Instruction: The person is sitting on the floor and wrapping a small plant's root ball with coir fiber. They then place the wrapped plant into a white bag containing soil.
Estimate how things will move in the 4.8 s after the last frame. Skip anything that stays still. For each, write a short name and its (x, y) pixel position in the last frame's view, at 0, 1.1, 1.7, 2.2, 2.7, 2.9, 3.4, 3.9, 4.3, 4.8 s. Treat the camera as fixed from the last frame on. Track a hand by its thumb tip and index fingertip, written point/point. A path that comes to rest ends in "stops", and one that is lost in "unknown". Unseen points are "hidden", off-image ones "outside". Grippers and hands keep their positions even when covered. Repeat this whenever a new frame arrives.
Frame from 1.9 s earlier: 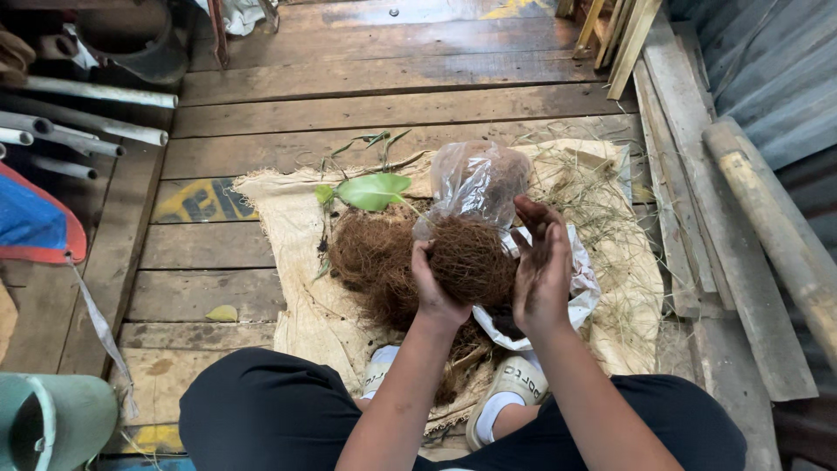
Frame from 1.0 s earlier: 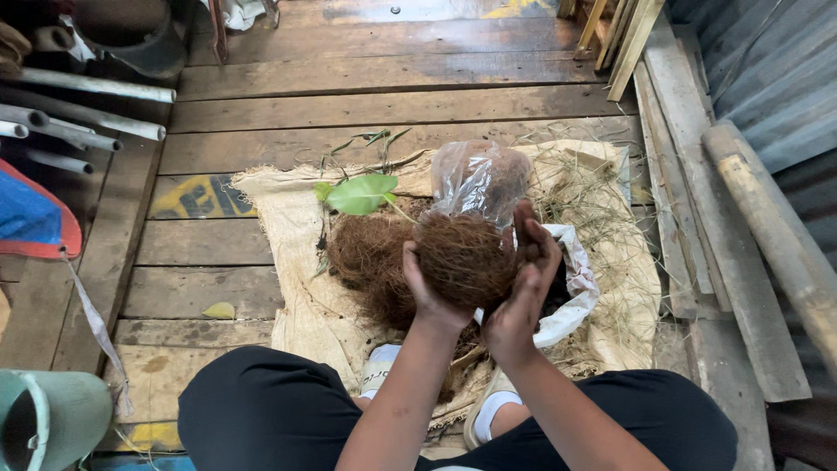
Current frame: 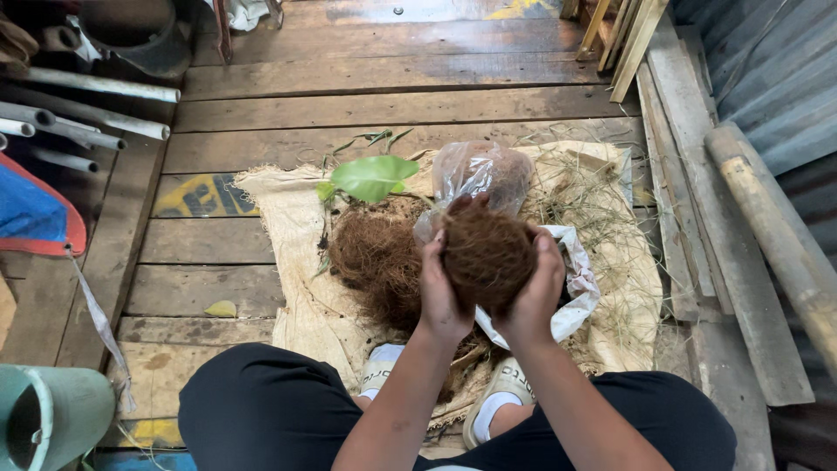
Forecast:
coir-wrapped plant with green leaf: (487, 255) (507, 251) (444, 249) (367, 238) (444, 255) (472, 256) (509, 271) (514, 256) (528, 272) (476, 204)
small spool of pale green thread: hidden hidden hidden hidden hidden hidden (637, 295) (651, 257) (593, 264) (682, 241)
left hand: (444, 232)/(469, 204) (447, 232)/(459, 224) (404, 235)/(449, 216) (326, 215)/(373, 205) (410, 230)/(444, 228) (442, 229)/(479, 222) (486, 239)/(514, 242) (489, 225)/(533, 226) (503, 236)/(558, 240) (438, 176)/(493, 174)
right hand: (548, 240)/(520, 228) (583, 242)/(528, 220) (498, 256)/(505, 202) (559, 191)/(530, 185) (640, 142)/(623, 140) (652, 206)/(638, 205) (625, 285)/(633, 276) (641, 257)/(645, 255) (604, 283)/(596, 275) (680, 250)/(679, 237)

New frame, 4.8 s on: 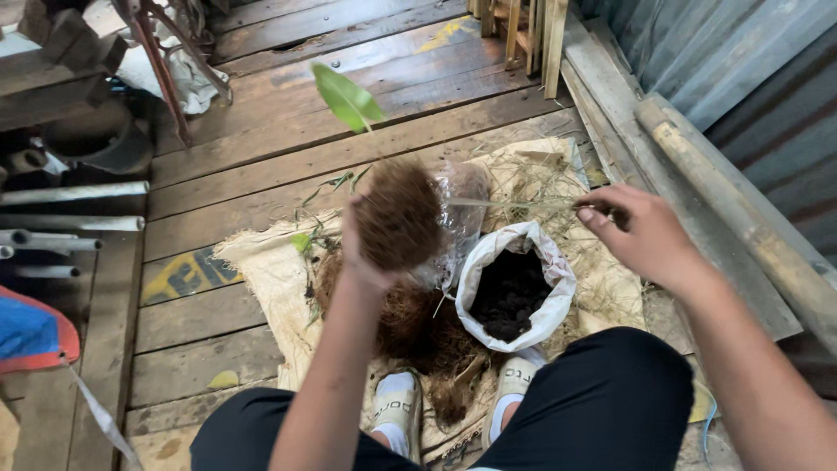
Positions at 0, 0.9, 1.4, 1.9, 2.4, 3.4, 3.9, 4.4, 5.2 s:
coir-wrapped plant with green leaf: (398, 216) (254, 237) (353, 289) (172, 266) (230, 266) (318, 272) (176, 252) (245, 264) (292, 267)
small spool of pale green thread: (585, 207) hidden hidden (627, 231) hidden (493, 192) (666, 184) (648, 178) (621, 168)
left hand: (353, 197)/(407, 185) (200, 222)/(245, 199) (300, 242)/(346, 237) (104, 261)/(163, 233) (174, 248)/(208, 237) (262, 243)/(309, 228) (106, 251)/(154, 221) (190, 240)/(238, 228) (238, 237)/(301, 213)
right hand: (584, 216)/(582, 204) (618, 253)/(637, 212) (423, 281)/(416, 204) (610, 237)/(608, 226) (719, 181)/(723, 178) (471, 221)/(473, 213) (710, 198)/(706, 207) unknown

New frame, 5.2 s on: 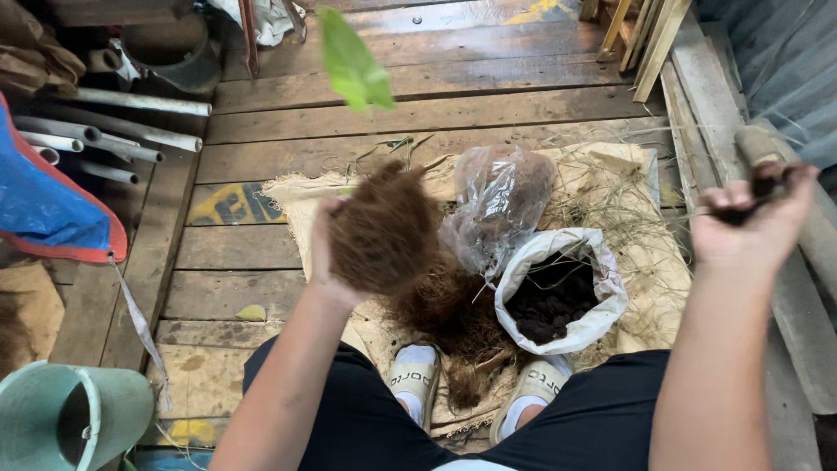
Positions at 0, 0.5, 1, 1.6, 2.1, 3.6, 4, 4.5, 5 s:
coir-wrapped plant with green leaf: (383, 233) (310, 200) (460, 249) (466, 256) (425, 236) (445, 254) (306, 188) (238, 191) (180, 207)
small spool of pale green thread: (752, 199) (637, 206) (522, 213) (541, 205) (563, 206) (529, 216) (644, 196) (709, 197) hidden
left hand: (339, 191)/(402, 179) (256, 184)/(308, 159) (431, 205)/(465, 207) (439, 222)/(459, 208) (391, 199)/(425, 195) (418, 208)/(436, 213) (255, 178)/(293, 169) (174, 194)/(219, 155) (121, 216)/(154, 174)
right hand: (813, 160)/(783, 157) outside/(828, 181) (494, 221)/(486, 207) (510, 217)/(510, 185) (529, 215)/(524, 193) (509, 219)/(508, 228) (614, 190)/(617, 207) (688, 182)/(693, 208) (756, 198)/(732, 227)

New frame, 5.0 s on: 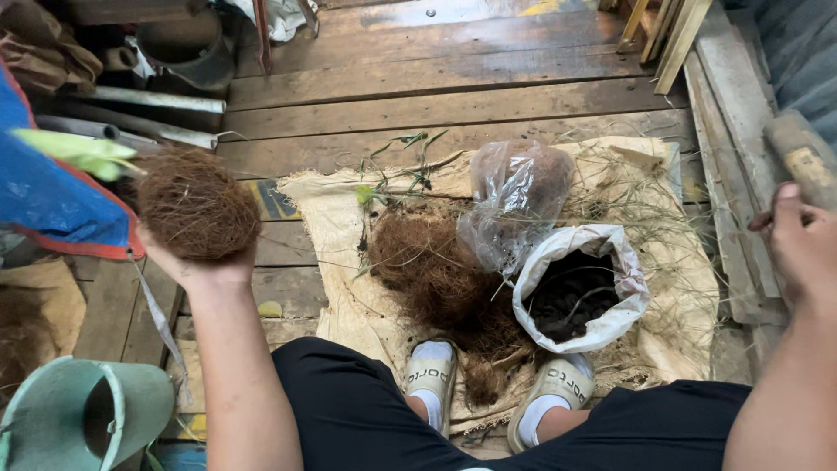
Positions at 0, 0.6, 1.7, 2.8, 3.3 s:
coir-wrapped plant with green leaf: (197, 207) (221, 205) (429, 235) (486, 274) (479, 261)
small spool of pale green thread: hidden hidden (627, 227) (546, 245) (554, 248)
left hand: (140, 216)/(172, 174) (162, 211)/(207, 175) (388, 207)/(406, 190) (482, 248)/(483, 214) (459, 222)/(464, 190)
right hand: (783, 197)/(756, 227) (812, 190)/(820, 174) (582, 205)/(583, 205) (529, 242)/(525, 234) (526, 239)/(520, 236)

